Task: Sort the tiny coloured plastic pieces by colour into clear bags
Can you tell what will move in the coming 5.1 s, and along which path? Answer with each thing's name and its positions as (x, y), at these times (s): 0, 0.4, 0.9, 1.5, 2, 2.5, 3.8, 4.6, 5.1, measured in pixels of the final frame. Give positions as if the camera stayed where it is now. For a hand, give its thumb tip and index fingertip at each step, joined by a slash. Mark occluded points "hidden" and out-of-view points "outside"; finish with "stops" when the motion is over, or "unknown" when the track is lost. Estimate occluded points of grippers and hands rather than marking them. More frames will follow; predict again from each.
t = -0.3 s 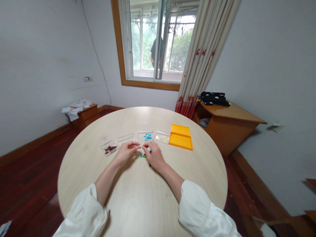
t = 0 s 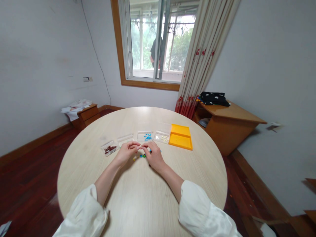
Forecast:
right hand: (142, 147)/(140, 149) (142, 146)/(141, 147) (142, 146)/(141, 147) (142, 146)/(140, 148) (142, 146)/(141, 148) (142, 147)/(140, 148) (142, 147)/(140, 148) (168, 135)/(167, 136) (169, 134)/(168, 135)

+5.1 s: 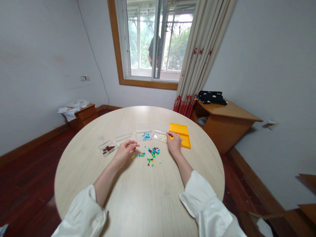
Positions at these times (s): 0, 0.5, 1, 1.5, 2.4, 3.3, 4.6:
left hand: (138, 144)/(136, 144) (137, 145)/(136, 148) (137, 153)/(136, 154) (138, 156)/(136, 157) (138, 149)/(137, 151) (139, 149)/(139, 147) (134, 140)/(130, 150)
right hand: (167, 133)/(166, 134) (152, 142)/(150, 143) (145, 155)/(142, 156) (146, 154)/(143, 156) (147, 150)/(146, 151) (147, 145)/(145, 145) (186, 129)/(186, 125)

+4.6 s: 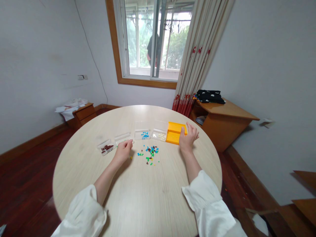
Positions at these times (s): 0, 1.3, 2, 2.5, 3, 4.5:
tiny yellow plastic piece: (131, 157) (131, 157) (131, 157) (131, 157) (131, 158) (141, 150)
left hand: (133, 139)/(129, 149) (140, 145)/(136, 154) (132, 140)/(126, 148) (136, 146)/(130, 150) (134, 161)/(131, 156) (140, 151)/(141, 152)
right hand: (184, 128)/(184, 124) (139, 148)/(138, 149) (179, 130)/(179, 129) (159, 144)/(159, 145) (152, 163)/(153, 160) (152, 159)/(150, 162)

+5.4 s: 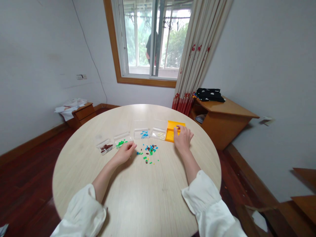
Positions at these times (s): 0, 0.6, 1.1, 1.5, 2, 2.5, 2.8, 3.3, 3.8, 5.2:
left hand: (138, 144)/(132, 151) (135, 141)/(131, 149) (139, 147)/(139, 148) (140, 145)/(141, 153) (144, 154)/(146, 153) (143, 158)/(149, 159) (144, 159)/(147, 160) (143, 157)/(144, 160) (140, 147)/(141, 149) (139, 146)/(137, 149)
right hand: (176, 128)/(176, 128) (158, 135)/(155, 135) (138, 149)/(138, 146) (141, 147)/(141, 149) (165, 132)/(164, 134) (177, 130)/(176, 128) (165, 135)/(164, 135) (154, 167)/(154, 164) (152, 153)/(152, 155) (177, 129)/(179, 124)

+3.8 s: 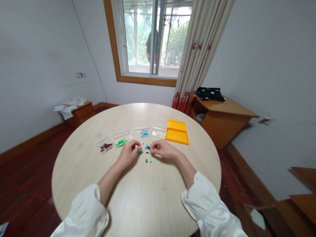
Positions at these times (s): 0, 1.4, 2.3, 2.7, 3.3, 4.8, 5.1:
left hand: (140, 147)/(140, 148) (138, 145)/(137, 148) (140, 144)/(136, 154) (134, 141)/(129, 149) (134, 146)/(136, 145) (139, 152)/(139, 152) (137, 149)/(137, 151)
right hand: (152, 153)/(152, 154) (177, 128)/(179, 123) (142, 146)/(142, 148) (175, 128)/(174, 130) (160, 137)/(157, 137) (155, 137)/(156, 144) (152, 140)/(150, 142)

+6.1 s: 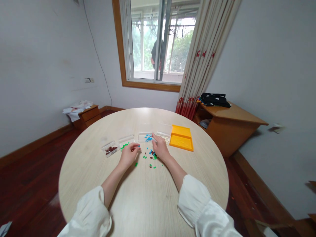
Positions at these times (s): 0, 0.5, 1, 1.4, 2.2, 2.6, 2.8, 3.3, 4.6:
tiny blue plastic piece: (139, 146) (141, 146) (148, 141) hidden hidden hidden hidden hidden hidden
right hand: (153, 141)/(149, 134) (142, 148)/(140, 146) (149, 144)/(143, 141) (150, 143)/(147, 142) (152, 141)/(150, 134) (151, 147)/(147, 148) (147, 149)/(146, 149) (149, 148)/(145, 147) (151, 143)/(148, 142)

